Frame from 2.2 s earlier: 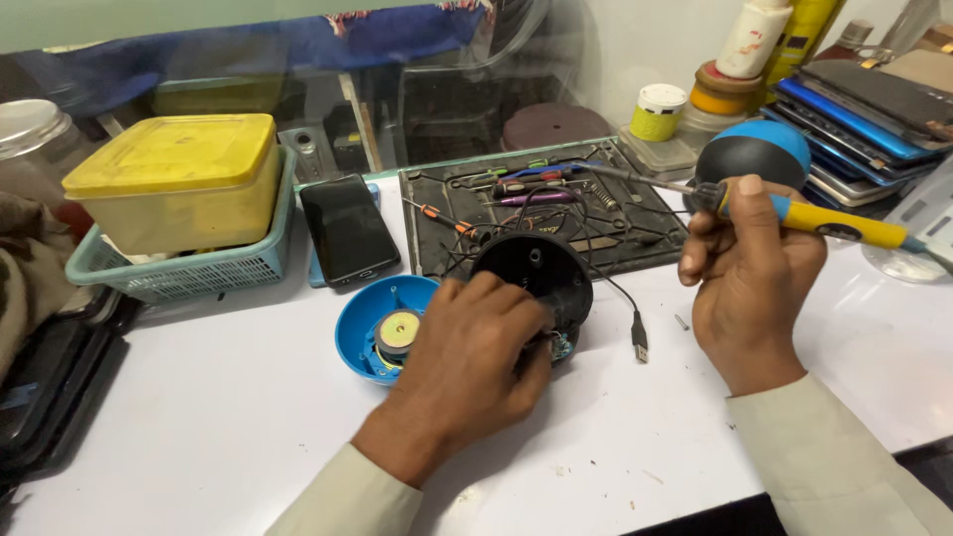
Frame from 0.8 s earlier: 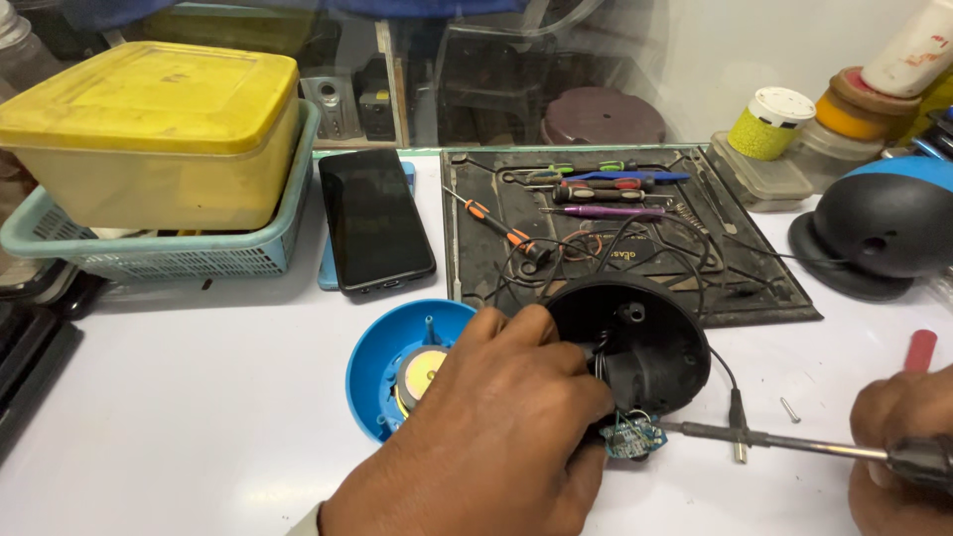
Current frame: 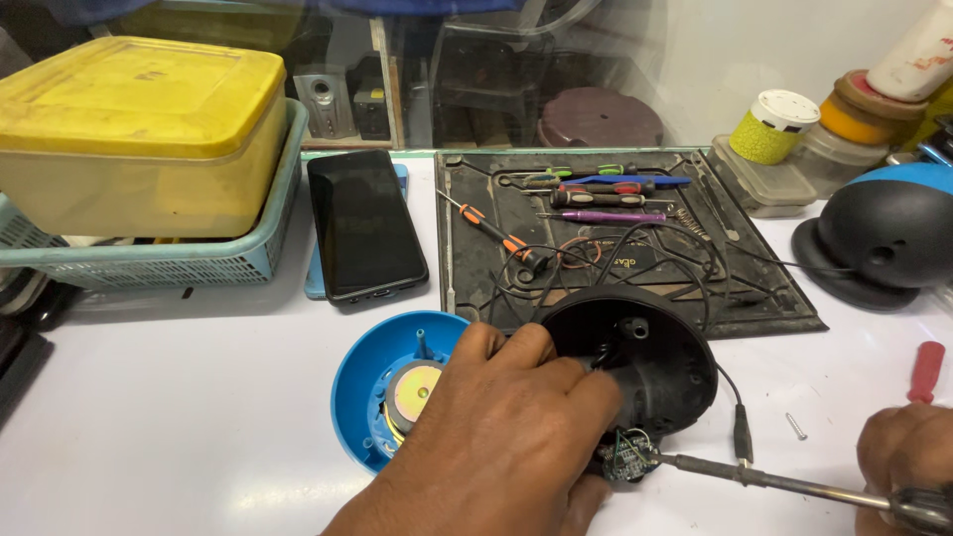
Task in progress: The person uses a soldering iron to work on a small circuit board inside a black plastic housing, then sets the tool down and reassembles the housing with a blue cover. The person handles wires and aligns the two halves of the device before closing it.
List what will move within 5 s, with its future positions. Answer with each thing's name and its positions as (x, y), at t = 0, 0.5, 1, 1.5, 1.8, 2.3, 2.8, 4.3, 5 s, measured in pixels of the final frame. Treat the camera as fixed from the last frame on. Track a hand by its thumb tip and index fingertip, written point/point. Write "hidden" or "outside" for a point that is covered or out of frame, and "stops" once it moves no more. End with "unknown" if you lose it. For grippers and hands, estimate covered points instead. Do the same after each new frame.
blue and yellow soldering iron: (916, 508) (922, 507) (907, 501) (912, 504) (913, 503) (911, 504) (911, 504) (886, 500) (886, 502)
left hand: (584, 498)/(583, 436) (600, 488)/(606, 459) (593, 474)/(599, 467) (611, 481)/(614, 463) (590, 479)/(598, 469) (584, 471)/(605, 459) (591, 480)/(595, 469) (601, 487)/(606, 439) (610, 493)/(609, 454)
right hand: (907, 457)/(921, 479) (931, 467)/(940, 466) (951, 479)/(952, 461) outside outside outside outside (943, 501)/(944, 475) (937, 498)/(949, 478)

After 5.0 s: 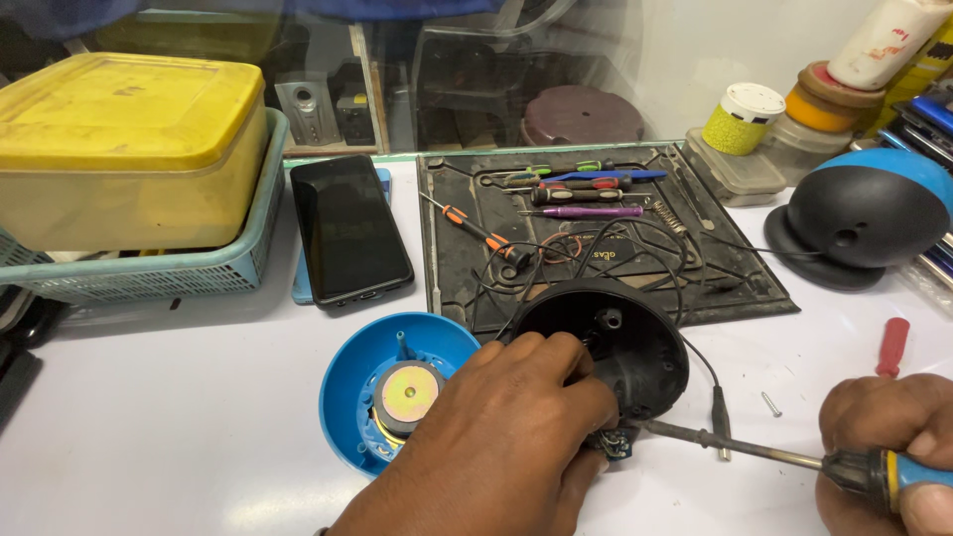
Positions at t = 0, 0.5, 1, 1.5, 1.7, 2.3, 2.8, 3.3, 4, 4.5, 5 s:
blue and yellow soldering iron: (858, 472) (866, 473) (854, 480) (840, 479) (839, 481) (842, 481) (838, 479) (875, 457) (891, 484) (849, 489) (845, 489)
left hand: (593, 476)/(591, 438) (584, 475)/(590, 445) (575, 471)/(590, 456) (574, 472)/(586, 461) (575, 470)/(582, 459) (575, 472)/(583, 460) (575, 474)/(583, 462) (588, 474)/(583, 465) (595, 475)/(596, 450) stops
right hand: (903, 465)/(914, 445) (886, 465)/(878, 474) (895, 475)/(899, 446) (887, 481)/(893, 445) (882, 481)/(889, 454) (874, 493)/(886, 462) (878, 482)/(886, 449) (879, 476)/(891, 466) outside/(919, 485) (900, 504)/(880, 480) (891, 504)/(878, 477)

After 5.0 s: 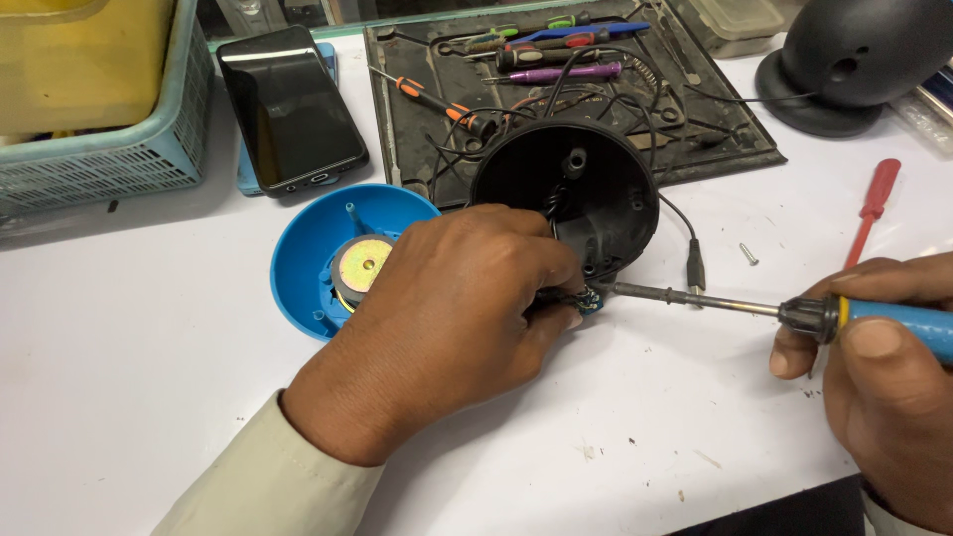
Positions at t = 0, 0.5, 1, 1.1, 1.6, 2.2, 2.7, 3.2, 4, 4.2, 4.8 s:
blue and yellow soldering iron: (813, 316) (813, 318) (812, 319) (813, 321) (811, 319) (827, 317) (833, 316) (835, 317) (838, 319) (838, 319) (824, 327)
left hand: (562, 322)/(559, 298) (560, 320)/(557, 300) (558, 319)/(559, 301) (560, 320)/(561, 300) (566, 323)/(554, 306) (565, 301)/(541, 305) (566, 290)/(542, 299) (569, 294)/(547, 297) (567, 287)/(545, 298) (570, 287)/(548, 294) (575, 299)/(555, 298)
right hand: (857, 319)/(847, 302) (861, 323)/(841, 307) (858, 322)/(839, 308) (858, 324)/(841, 303) (858, 322)/(842, 307) (873, 322)/(853, 308) (879, 319)/(857, 300) (882, 316)/(859, 297) (894, 321)/(865, 289) (894, 318)/(859, 306) (875, 323)/(843, 290)

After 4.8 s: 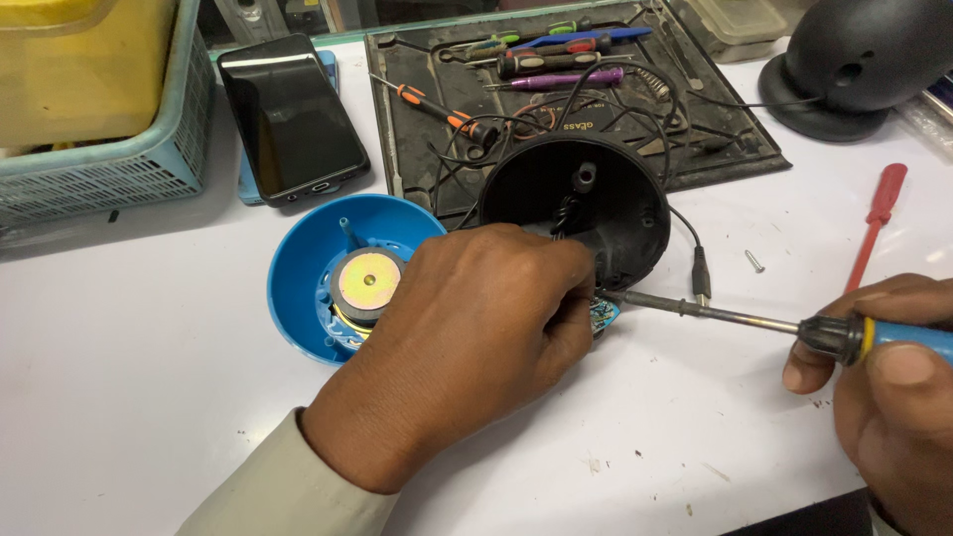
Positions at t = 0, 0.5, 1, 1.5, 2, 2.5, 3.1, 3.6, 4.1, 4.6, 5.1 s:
blue and yellow soldering iron: (832, 337) (827, 340) (827, 339) (830, 342) (832, 339) (834, 337) (854, 325) stops
right hand: (885, 334)/(852, 298) (881, 345)/(857, 320) (880, 339)/(857, 309) (881, 338)/(860, 318) (874, 335)/(851, 309) (885, 337)/(860, 303) (901, 314)/(863, 311) (836, 325)/(864, 334) (843, 328)/(872, 323) (839, 329)/(874, 332) (900, 321)/(872, 319)

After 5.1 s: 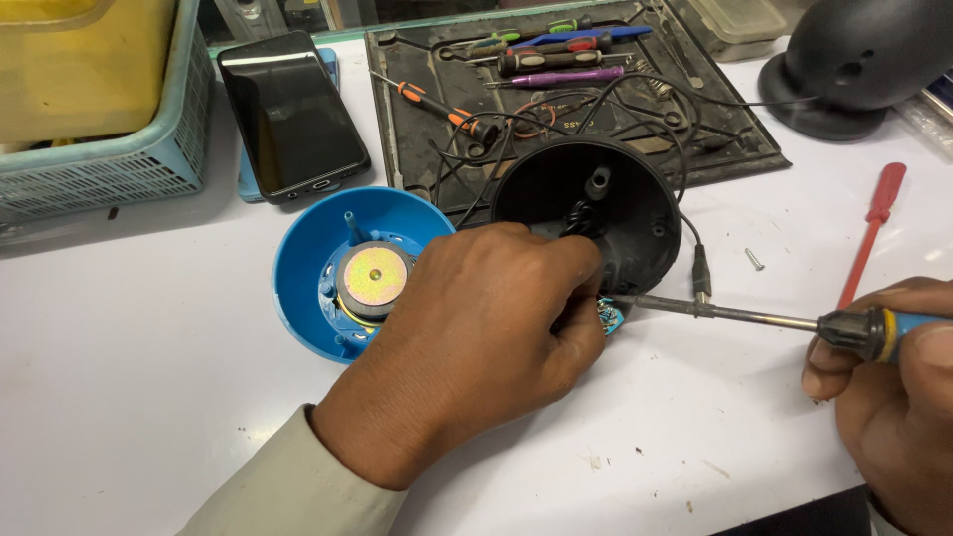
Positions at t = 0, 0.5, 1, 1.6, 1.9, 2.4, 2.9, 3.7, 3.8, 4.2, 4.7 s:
blue and yellow soldering iron: (855, 331) (850, 331) (847, 332) (841, 325) (839, 331) (852, 334) (842, 337) (838, 339) (838, 338) (835, 344) (886, 341)
right hand: (899, 320)/(872, 318) (865, 332)/(868, 310) (879, 318)/(861, 314) (900, 313)/(850, 317) (909, 323)/(852, 307) (866, 329)/(864, 309) (892, 324)/(852, 305) (905, 323)/(854, 304) (902, 327)/(860, 304) (885, 343)/(864, 307) (952, 332)/(880, 332)

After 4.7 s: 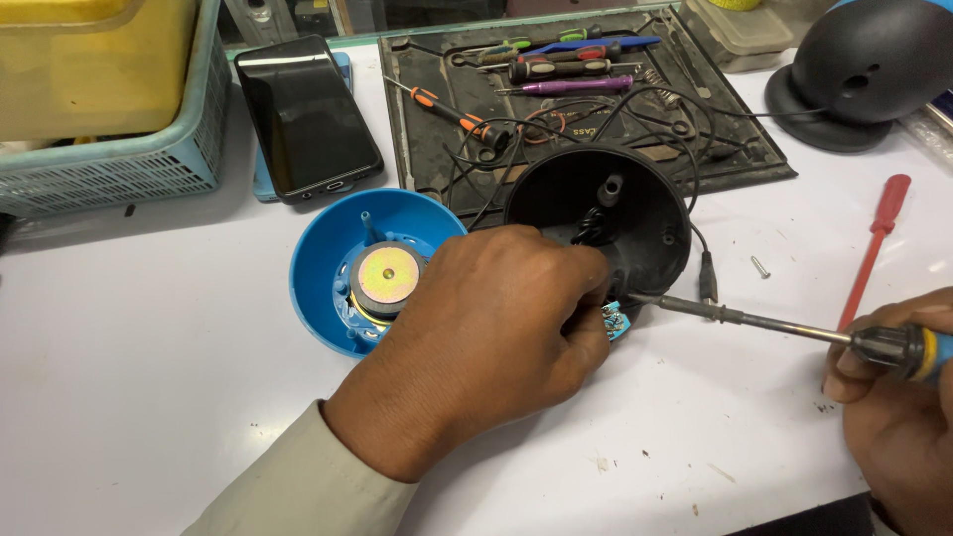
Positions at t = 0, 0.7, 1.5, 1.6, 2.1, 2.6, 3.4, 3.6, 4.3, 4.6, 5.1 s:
left hand: (589, 322)/(568, 320) (588, 318)/(577, 306) (591, 310)/(568, 316) (593, 306)/(573, 313) (565, 334)/(583, 306) (563, 332)/(588, 310) (574, 325)/(583, 316) (571, 328)/(584, 311) (573, 330)/(574, 322) (576, 327)/(573, 318) (572, 337)/(570, 320)
right hand: outside/(885, 340) outside/(895, 335) (947, 349)/(901, 329) (948, 347)/(903, 323) (951, 347)/(899, 327) (952, 355)/(900, 331) (947, 355)/(900, 335) (945, 353)/(902, 345) (937, 357)/(898, 331) (938, 352)/(896, 338) (943, 358)/(900, 340)

